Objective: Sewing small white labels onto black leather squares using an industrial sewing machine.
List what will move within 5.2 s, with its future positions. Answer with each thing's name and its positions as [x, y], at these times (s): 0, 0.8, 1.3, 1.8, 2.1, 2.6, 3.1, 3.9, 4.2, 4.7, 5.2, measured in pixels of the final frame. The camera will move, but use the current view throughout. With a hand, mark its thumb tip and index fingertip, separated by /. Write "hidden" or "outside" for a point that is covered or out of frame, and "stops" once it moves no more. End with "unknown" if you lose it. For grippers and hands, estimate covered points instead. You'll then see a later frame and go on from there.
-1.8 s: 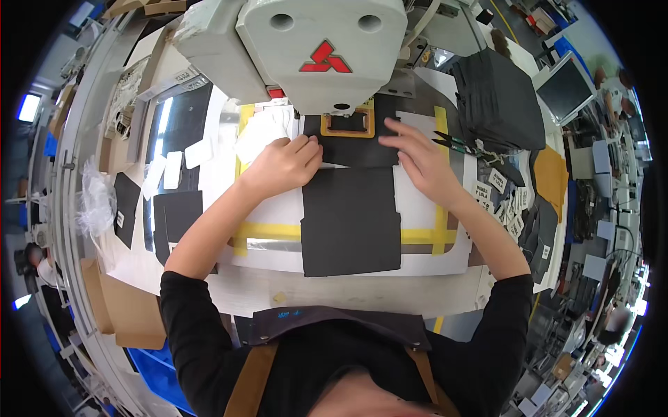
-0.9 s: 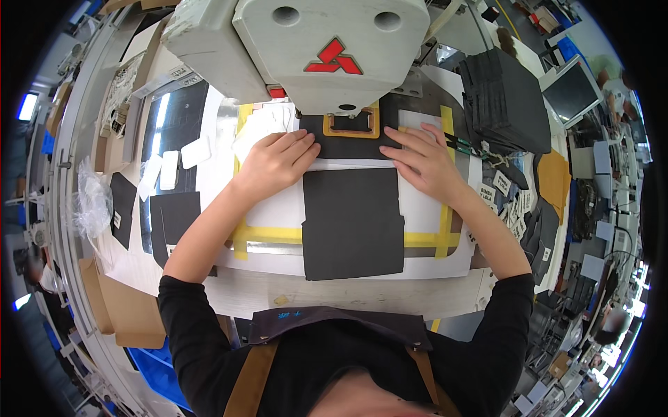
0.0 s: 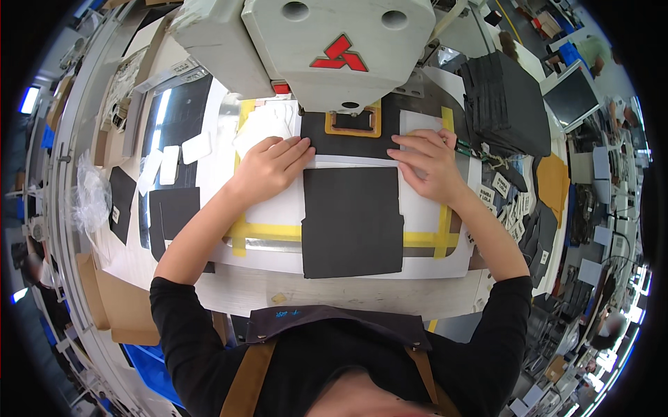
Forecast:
small white printed label: hidden hidden hidden hidden [494, 221] [504, 184] [495, 181] [349, 126] [351, 120] [351, 119] [346, 143]
left hand: [293, 160]/[307, 147] [291, 160]/[300, 151] [281, 155]/[297, 147] [330, 175]/[331, 175] [336, 180]/[344, 179] [320, 187]/[332, 188] [297, 179]/[309, 178] [330, 169]/[342, 141] [340, 174]/[348, 137] [345, 172]/[347, 138] [333, 148]/[346, 133]
right hand: [402, 165]/[394, 156] [410, 171]/[398, 158] [449, 169]/[441, 152] [482, 235]/[489, 214] [485, 220]/[489, 215] [511, 191]/[512, 188] [504, 179]/[499, 177] [362, 134]/[360, 128] [361, 129]/[362, 123] [365, 131]/[362, 125] [365, 151]/[360, 145]

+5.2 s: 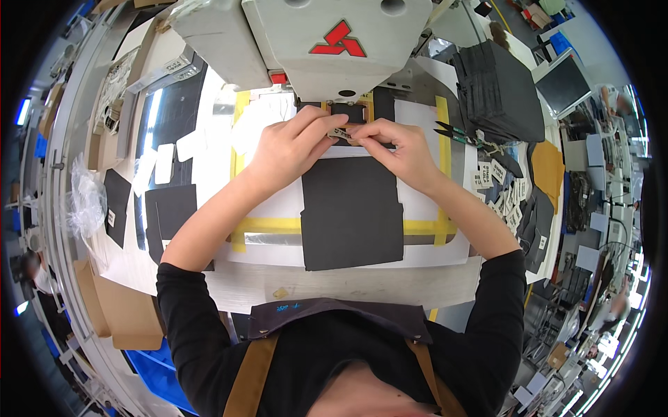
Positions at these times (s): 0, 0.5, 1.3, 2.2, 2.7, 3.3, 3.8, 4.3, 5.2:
small white printed label: [342, 133] [352, 134] [351, 114] [354, 114] [352, 116] [351, 118] [351, 117] [352, 119] [360, 121]
left hand: [329, 139]/[342, 123] [328, 134]/[336, 129] [327, 130]/[340, 120] [328, 133]/[340, 122] [327, 133]/[338, 119] [315, 131]/[333, 119] [301, 127]/[310, 109] [294, 126]/[311, 109] [285, 126]/[309, 111]
right hand: [361, 141]/[356, 135] [360, 134]/[358, 129] [355, 122]/[355, 119] [355, 122]/[356, 120] [366, 138]/[363, 124] [362, 141]/[356, 120] [359, 146]/[342, 118] stops

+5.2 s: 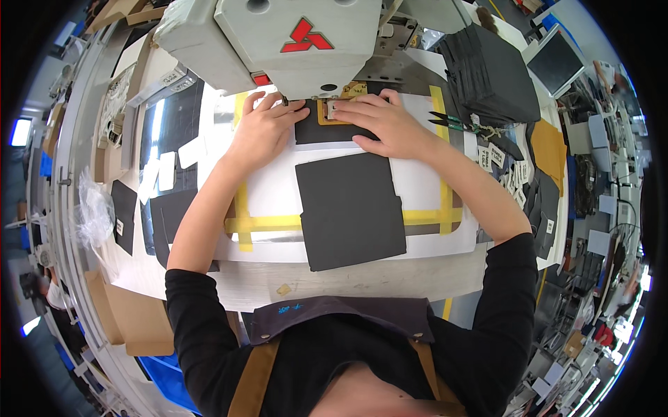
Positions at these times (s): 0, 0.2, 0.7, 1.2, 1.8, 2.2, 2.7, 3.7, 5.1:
small white printed label: [340, 109] [344, 106] [349, 96] [320, 102] stops
left hand: [281, 127]/[303, 111] [279, 122]/[301, 107] [275, 115]/[295, 103] [274, 122]/[295, 105] [306, 131]/[321, 117] [299, 129]/[308, 117] [303, 127]/[315, 117] [293, 118]/[310, 107] [292, 138]/[303, 129]
right hand: [358, 137]/[337, 115] [359, 126]/[336, 110] [359, 117]/[341, 102] [372, 130]/[361, 118] [350, 147]/[346, 130] [349, 144]/[347, 128] [351, 143]/[352, 130] [362, 115]/[364, 114] [381, 119]/[383, 115]

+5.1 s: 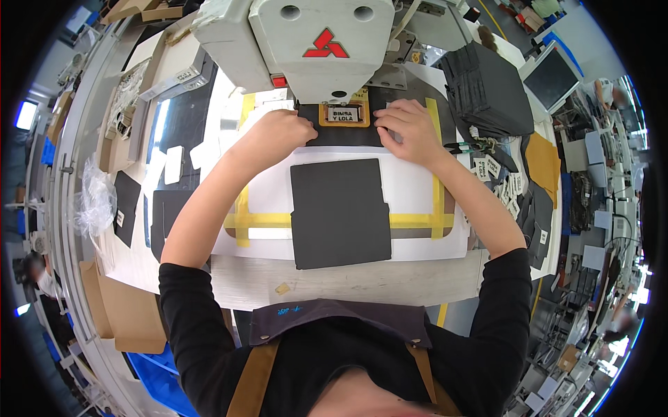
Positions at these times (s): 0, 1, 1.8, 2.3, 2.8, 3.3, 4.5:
black leather square: [342, 123] [345, 122] [328, 201] [336, 199] [356, 198] [362, 196] [342, 163]
small white printed label: [343, 115] [344, 116] [348, 214] [360, 208] [382, 198] [383, 197] hidden
green-handled thread snips: [458, 148] [458, 148] [461, 149] [463, 110] [377, 138] [378, 140] [431, 128]
left hand: [297, 143]/[308, 135] [308, 135]/[322, 125] [341, 239]/[347, 240] [361, 237]/[379, 228] [393, 230]/[398, 224] [396, 229]/[402, 224] [334, 140]/[339, 127]
right hand: [382, 129]/[385, 126] [373, 142]/[377, 129] [460, 161]/[454, 138] [461, 115]/[463, 110] [368, 129]/[388, 130] [368, 136]/[392, 127] [420, 127]/[434, 126]

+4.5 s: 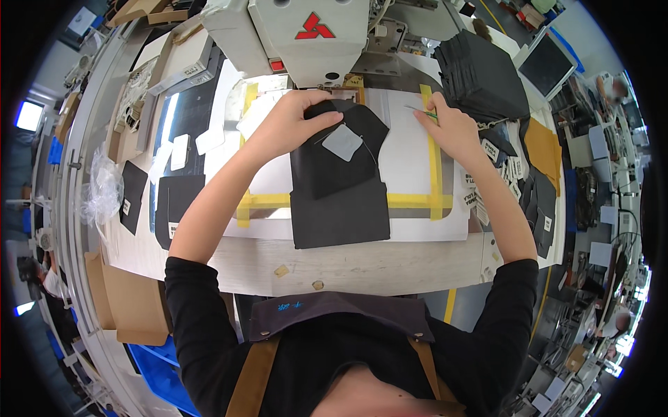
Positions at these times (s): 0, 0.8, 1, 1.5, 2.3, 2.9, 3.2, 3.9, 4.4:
black leather square: [340, 149] [210, 210] stops
green-handled thread snips: [426, 113] [455, 124] [447, 124] stops
thin white backing patch: hidden [212, 139] [212, 139] [212, 138] [300, 185] [288, 172] [285, 173] [204, 130] [303, 154]
small stack of white backing patches: [210, 140] [210, 140] [210, 140] [211, 140] [304, 186] [307, 168] [308, 168] [246, 139] [246, 139]
left hand: [330, 123]/[335, 112] [170, 245]/[172, 241] [180, 211]/[181, 202] [209, 141]/[211, 124] [303, 182]/[311, 145] [281, 188]/[294, 143] [273, 185]/[284, 150] [193, 131]/[195, 124] [294, 155]/[292, 153]
right hand: [415, 113]/[430, 113] [442, 125]/[453, 112] [444, 130]/[452, 113] [448, 137]/[451, 117] [325, 186]/[328, 168] [315, 162]/[311, 168] [313, 162]/[308, 167] [262, 137]/[267, 120] [316, 162]/[309, 149]

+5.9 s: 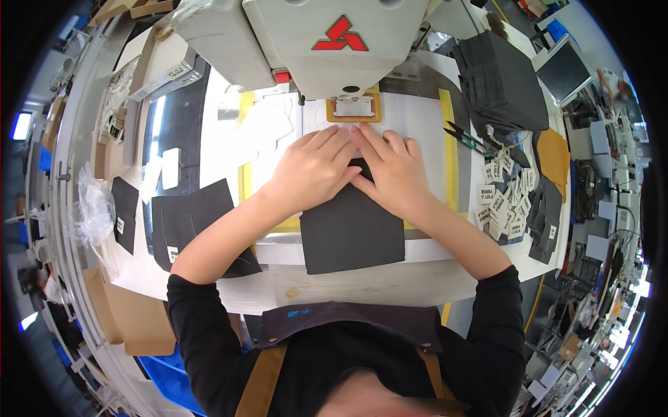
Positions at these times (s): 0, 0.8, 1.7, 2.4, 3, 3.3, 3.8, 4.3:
thin white backing patch: [351, 136] [351, 108] stops
black leather square: [352, 216] [352, 216] [352, 216] [352, 216] [350, 204] [349, 206] [349, 206] [349, 196]
left hand: [349, 168]/[351, 141] [381, 181]/[364, 117] [384, 165]/[366, 117] [371, 220]/[378, 175] [365, 249]/[357, 239] [363, 249]/[357, 240] [355, 248]/[356, 240] [329, 232]/[332, 222]
right hand: [351, 175]/[359, 136] [347, 172]/[355, 143] [349, 176]/[358, 139] [394, 206]/[400, 172] [379, 245]/[383, 236] [380, 247]/[381, 239] [383, 249]/[384, 242] [394, 239]/[391, 224]

